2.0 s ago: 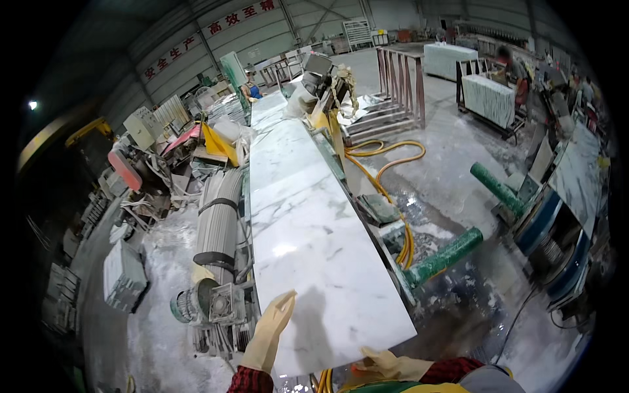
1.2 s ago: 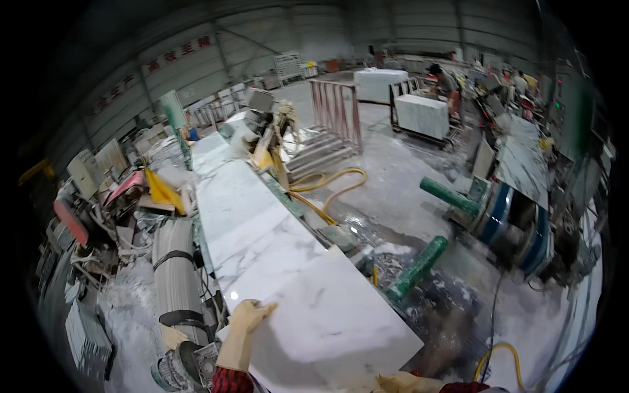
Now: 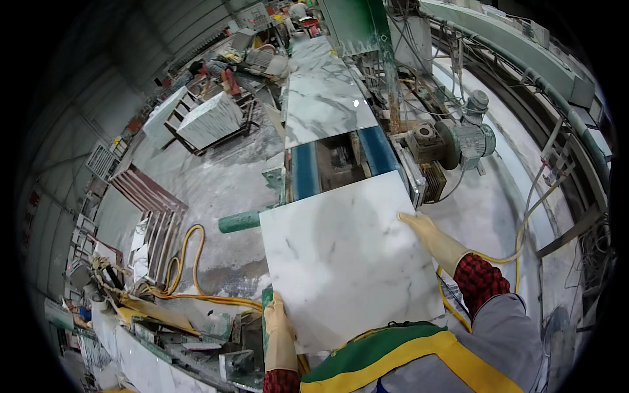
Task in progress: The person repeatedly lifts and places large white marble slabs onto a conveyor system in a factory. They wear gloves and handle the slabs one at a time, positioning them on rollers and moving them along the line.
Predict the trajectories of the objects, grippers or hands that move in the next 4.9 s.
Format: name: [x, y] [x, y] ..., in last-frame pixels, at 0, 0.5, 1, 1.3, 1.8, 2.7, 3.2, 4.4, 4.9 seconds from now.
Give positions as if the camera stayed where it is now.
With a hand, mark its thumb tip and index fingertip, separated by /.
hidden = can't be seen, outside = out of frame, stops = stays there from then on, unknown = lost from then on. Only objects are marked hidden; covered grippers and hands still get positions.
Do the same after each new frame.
white marble slab with faint gray flecks: [349, 260] [335, 204] [331, 177] [335, 173] [332, 163] [328, 152] [327, 150] [313, 147] [308, 147]
left hand: [276, 292]/[282, 299] [284, 235]/[292, 245] [288, 217]/[293, 227] [288, 213]/[288, 218] [288, 203]/[287, 209] [299, 199]/[290, 185] [312, 187]/[312, 174] [309, 197]/[303, 186] [294, 215]/[292, 203]
right hand: [397, 217]/[405, 212] [396, 189]/[396, 189] [412, 219]/[411, 226] [408, 210]/[411, 218] [402, 195]/[406, 204] [404, 199]/[416, 207] [344, 224]/[332, 210] [399, 195]/[392, 187] [352, 206]/[347, 198]

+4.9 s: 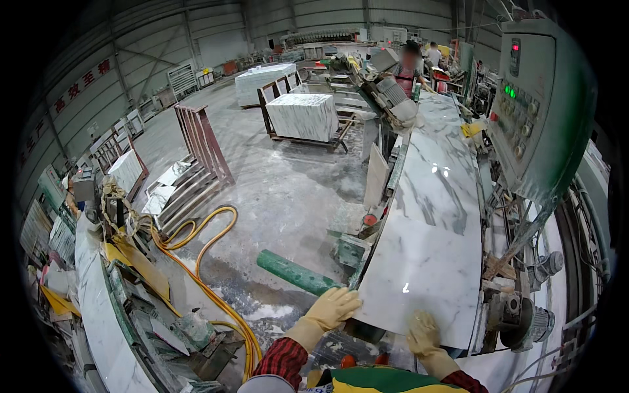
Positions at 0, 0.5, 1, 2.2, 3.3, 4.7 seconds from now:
white marble slab with faint gray flecks: [425, 275] [429, 292] [444, 291] [414, 312] stops
left hand: [353, 313]/[360, 301] [280, 349]/[276, 340] outside outside outside outside
right hand: [409, 331]/[410, 320] [356, 306]/[354, 295] [419, 323]/[416, 315] outside outside outside

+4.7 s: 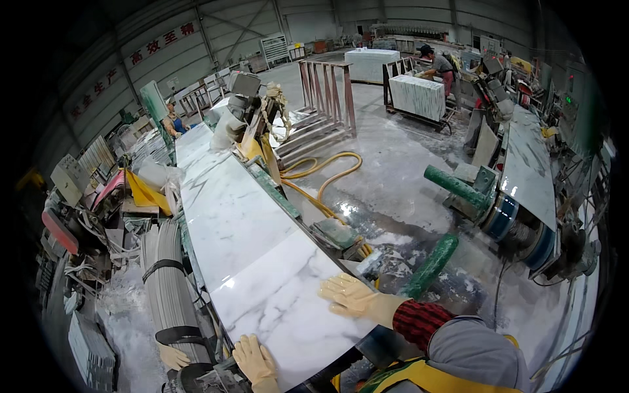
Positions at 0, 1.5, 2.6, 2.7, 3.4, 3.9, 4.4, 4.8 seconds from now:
left hand: [263, 350]/[251, 338] [262, 349]/[254, 339] [264, 354]/[256, 345] [264, 354]/[257, 345] [261, 357]/[253, 346] [263, 360]/[254, 349] [264, 362]/[256, 352] [266, 364]/[258, 354]
right hand: [333, 307]/[321, 292] [373, 334]/[366, 320] [380, 341]/[374, 329] [381, 342]/[374, 328] [384, 342]/[374, 334] [386, 345]/[377, 336] [389, 347]/[379, 338] [393, 348]/[382, 339]

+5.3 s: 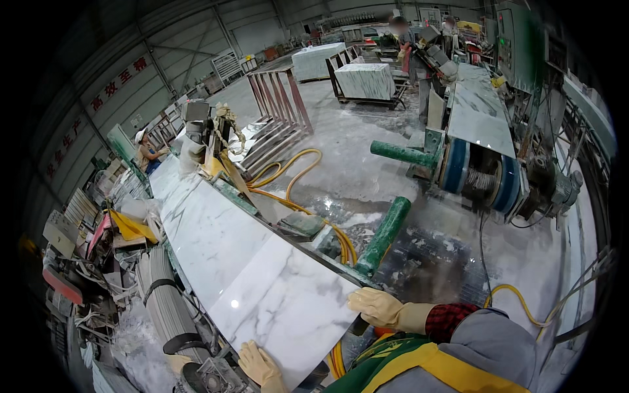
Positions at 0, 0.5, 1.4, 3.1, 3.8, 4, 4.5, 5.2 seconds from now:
white marble slab with branching gray veins: [284, 309] [290, 308] [304, 318] [374, 234] [463, 218] [467, 214] [474, 197] [474, 190]
left hand: [260, 352]/[251, 344] [264, 354]/[254, 346] [271, 341]/[257, 329] [319, 262]/[317, 274] [421, 194]/[417, 208] [427, 186]/[423, 200] [431, 180]/[428, 192] [432, 173]/[432, 185]
right hand: [364, 313]/[351, 306] [369, 310]/[363, 306] [347, 339]/[353, 344] [458, 224]/[455, 219] [506, 202]/[505, 207] [507, 202]/[508, 208] [513, 212]/[507, 219] [511, 201]/[509, 209]

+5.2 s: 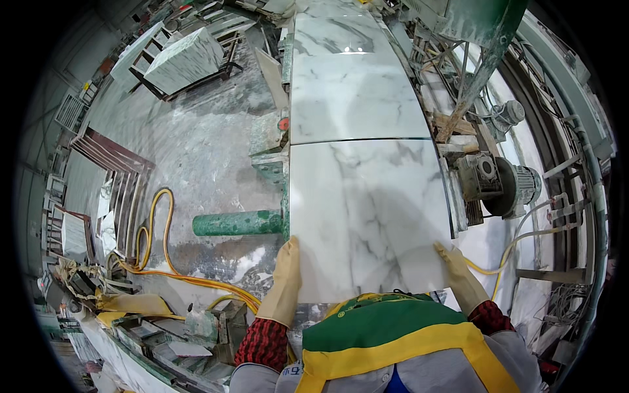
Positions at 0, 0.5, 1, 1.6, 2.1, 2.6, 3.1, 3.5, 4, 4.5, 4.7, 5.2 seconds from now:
white marble slab with branching gray veins: [369, 216] [368, 209] [368, 202] [365, 184] [364, 170] [364, 166] [366, 174] [365, 172] [373, 161] [374, 168] [374, 176] [367, 190]
left hand: [292, 237]/[300, 243] [290, 232]/[297, 237] [289, 231]/[297, 236] [304, 225]/[294, 228] [341, 206]/[335, 185] [342, 201]/[336, 181] [336, 227]/[331, 208] [341, 270]/[333, 253] [351, 302]/[347, 291] [343, 351]/[334, 346] [341, 362]/[335, 358] outside
right hand: [435, 244]/[432, 243] [436, 237]/[431, 237] [435, 234]/[430, 235] [439, 233]/[442, 233] [395, 182]/[401, 156] [391, 165]/[395, 138] [384, 156]/[389, 130] [374, 147]/[378, 125] [333, 246]/[327, 231] [354, 248]/[340, 238] [371, 241]/[358, 231] [437, 202]/[432, 190]

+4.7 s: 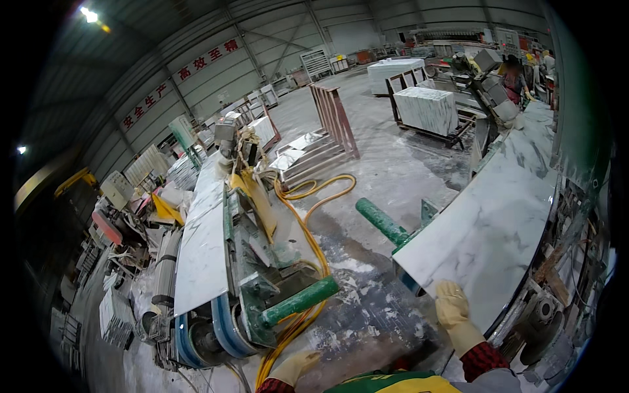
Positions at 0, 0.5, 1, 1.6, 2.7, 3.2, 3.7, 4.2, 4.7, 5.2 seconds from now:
left hand: [320, 356]/[320, 353] [265, 388]/[267, 383] [252, 389]/[255, 386] [208, 382]/[209, 380] [197, 318]/[194, 309] [193, 313]/[189, 307] [194, 315]/[191, 308] [194, 317]/[190, 310] [195, 319]/[191, 311] [196, 322]/[192, 314]
right hand: [439, 299]/[440, 287] [498, 328]/[504, 318] [334, 327]/[337, 319] [220, 301]/[220, 292] [231, 301]/[230, 291] [242, 301]/[243, 289] [239, 301]/[239, 291] [238, 301]/[237, 294] stops

